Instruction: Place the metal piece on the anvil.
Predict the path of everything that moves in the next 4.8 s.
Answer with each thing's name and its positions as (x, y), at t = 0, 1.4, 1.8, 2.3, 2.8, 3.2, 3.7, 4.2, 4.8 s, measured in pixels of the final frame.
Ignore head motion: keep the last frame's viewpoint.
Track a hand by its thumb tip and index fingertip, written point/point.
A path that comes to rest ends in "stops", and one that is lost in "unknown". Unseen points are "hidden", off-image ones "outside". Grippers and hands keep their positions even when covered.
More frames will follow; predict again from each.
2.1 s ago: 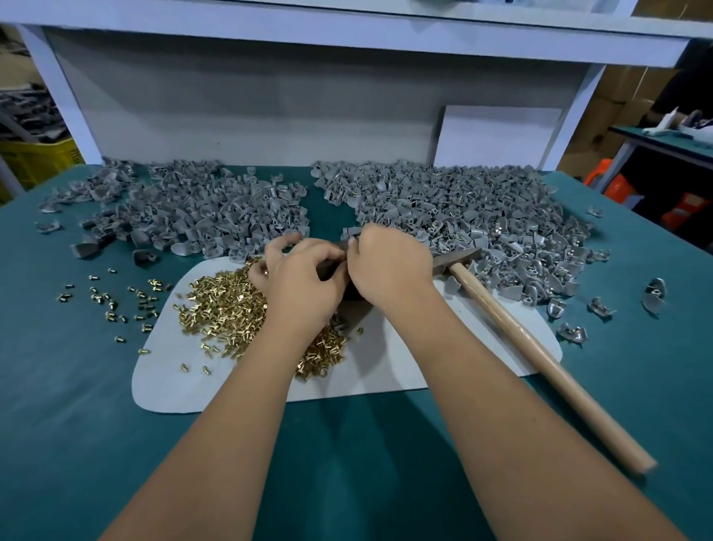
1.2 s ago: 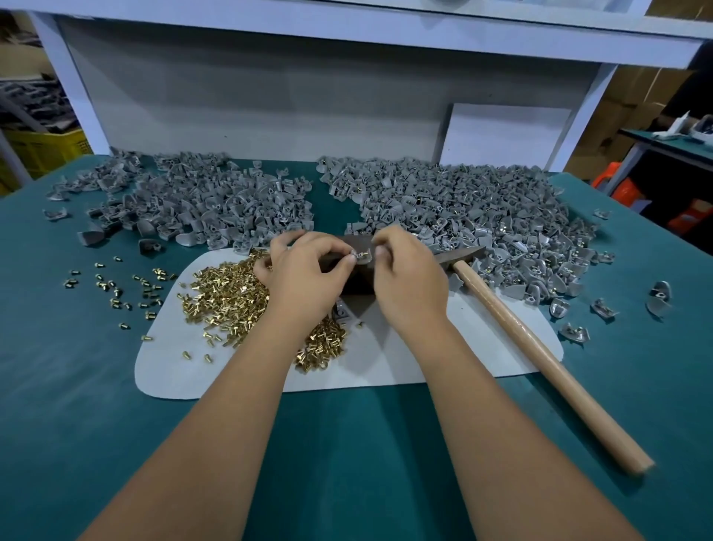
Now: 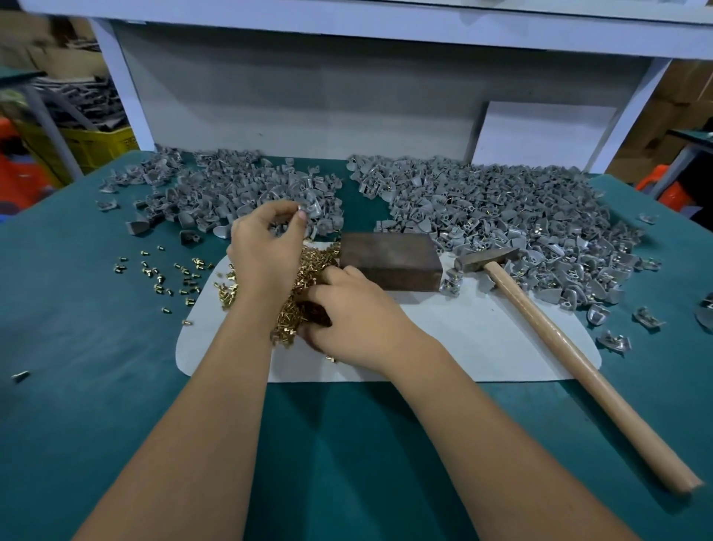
small grey metal piece: (302, 211) (393, 251) stops
left hand: (301, 206)/(303, 204) (382, 240)/(386, 240) (381, 244)/(382, 244) stops
right hand: (297, 323)/(301, 299) (424, 245)/(412, 235) (402, 241)/(399, 236) (391, 243)/(388, 241) (393, 242)/(388, 243) (395, 245)/(387, 243) (395, 244)/(385, 246) (410, 241)/(390, 237) (391, 241)/(388, 246)

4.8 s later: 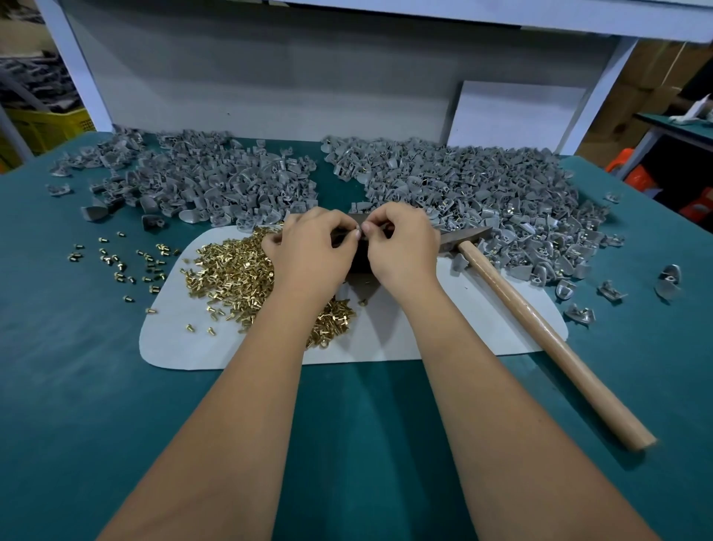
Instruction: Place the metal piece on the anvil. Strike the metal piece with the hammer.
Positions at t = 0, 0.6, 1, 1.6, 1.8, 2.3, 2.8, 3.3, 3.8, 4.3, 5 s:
wooden-handled hammer: (540, 329) (540, 329) (540, 329) (540, 329) (537, 319) (515, 261) (496, 300) (491, 295) (490, 307) (493, 290) (486, 287)
right hand: (366, 221)/(362, 226) (369, 223)/(365, 228) (367, 222)/(363, 228) (472, 229)/(475, 234) (481, 268)/(496, 270) (472, 212)/(478, 197) (434, 257)/(414, 193) (432, 262)/(414, 198) (427, 257)/(402, 189) (444, 253)/(434, 183) (434, 246)/(423, 167)

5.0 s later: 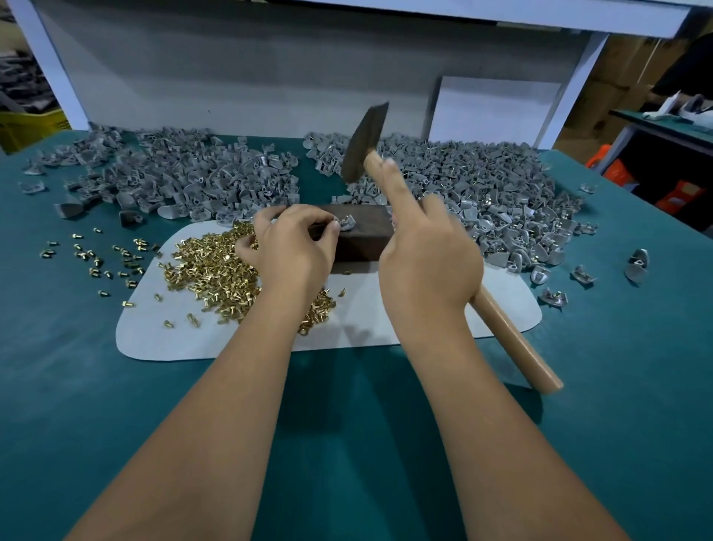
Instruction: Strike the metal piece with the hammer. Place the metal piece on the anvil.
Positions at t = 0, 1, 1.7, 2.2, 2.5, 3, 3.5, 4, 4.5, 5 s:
wooden-handled hammer: (457, 268) (463, 266) (461, 286) (488, 279) (512, 311) (497, 315) (497, 315) (497, 315) (497, 315) (504, 317)
right hand: (410, 233)/(395, 154) (419, 238)/(402, 165) (407, 241)/(382, 171) (442, 237)/(433, 168) (462, 256)/(458, 235) (344, 219)/(340, 212) (346, 216)/(340, 222) (345, 214)/(339, 220) (365, 209)/(354, 207) (461, 268)/(469, 261)

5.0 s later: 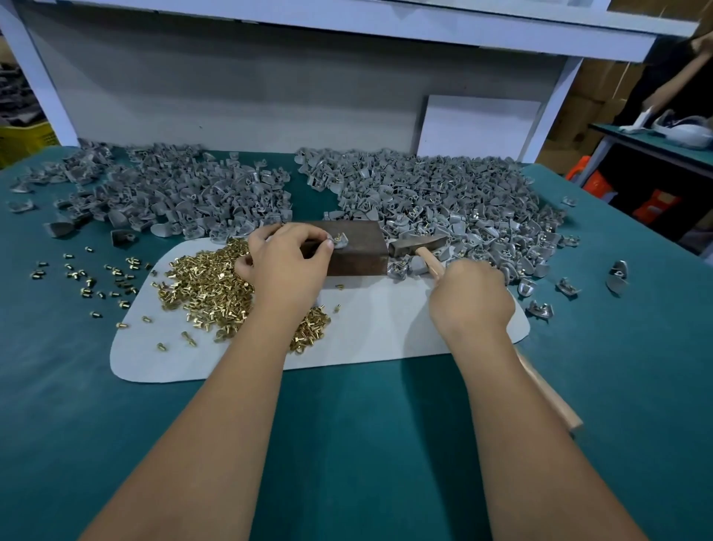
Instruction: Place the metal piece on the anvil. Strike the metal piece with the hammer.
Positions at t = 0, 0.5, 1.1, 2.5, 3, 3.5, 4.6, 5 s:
wooden-handled hammer: (494, 330) (456, 287) (446, 266) (488, 305) (489, 322) (487, 328) stops
left hand: (326, 234)/(328, 241) (328, 235)/(329, 241) (329, 234)/(328, 239) (325, 233)/(330, 238) (325, 233)/(330, 240) (332, 234)/(333, 237) (204, 235)/(213, 202) (224, 248)/(229, 223)
right hand: (451, 283)/(459, 275) (405, 243)/(396, 189) (405, 244)/(397, 177) (446, 252)/(442, 211) (440, 271)/(441, 271) (388, 252)/(386, 225) (309, 242)/(300, 219) (251, 285)/(244, 252)

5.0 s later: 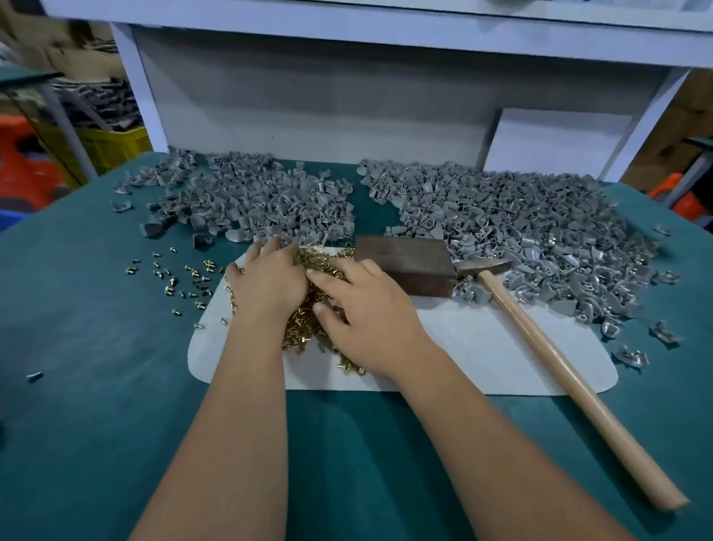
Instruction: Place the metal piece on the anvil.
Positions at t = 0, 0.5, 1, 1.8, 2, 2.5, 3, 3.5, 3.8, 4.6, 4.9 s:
small grey metal piece: hidden (291, 255) (292, 249) (370, 229) (387, 243) (393, 249) (398, 255) stops
left hand: (290, 258)/(296, 234) (282, 264)/(290, 242) (282, 253)/(283, 231) (366, 233)/(365, 225) (386, 247)/(383, 234) (388, 252)/(386, 237) (385, 245)/(380, 231) (389, 248)/(391, 249) stops
right hand: (317, 299)/(311, 266) (308, 321)/(307, 297) (324, 313)/(315, 313) (411, 254)/(395, 245) (434, 245)/(428, 223) (419, 247)/(412, 238) (415, 244)/(408, 236) (406, 249)/(399, 246) (401, 250)/(397, 248) stops

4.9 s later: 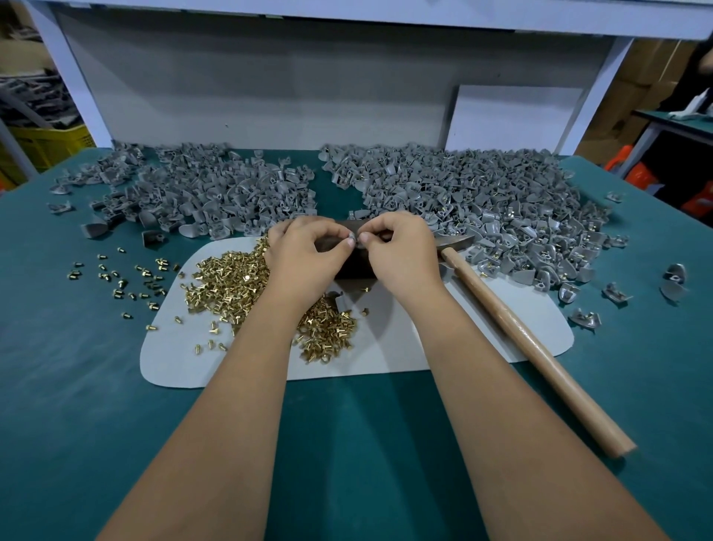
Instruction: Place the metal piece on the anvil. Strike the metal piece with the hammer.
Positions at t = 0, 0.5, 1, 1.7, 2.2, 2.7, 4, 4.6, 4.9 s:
wooden-handled hammer: (522, 337) (522, 337) (522, 337) (522, 337) (522, 337) (522, 337) (510, 286) (501, 295) (503, 302)
right hand: (363, 232)/(355, 235) (362, 232)/(354, 232) (363, 235)/(359, 230) (365, 228)/(356, 236) (364, 232)/(356, 238) (391, 224)/(381, 204) (453, 250)/(430, 203) (446, 263)/(427, 211) (436, 261)/(419, 208)

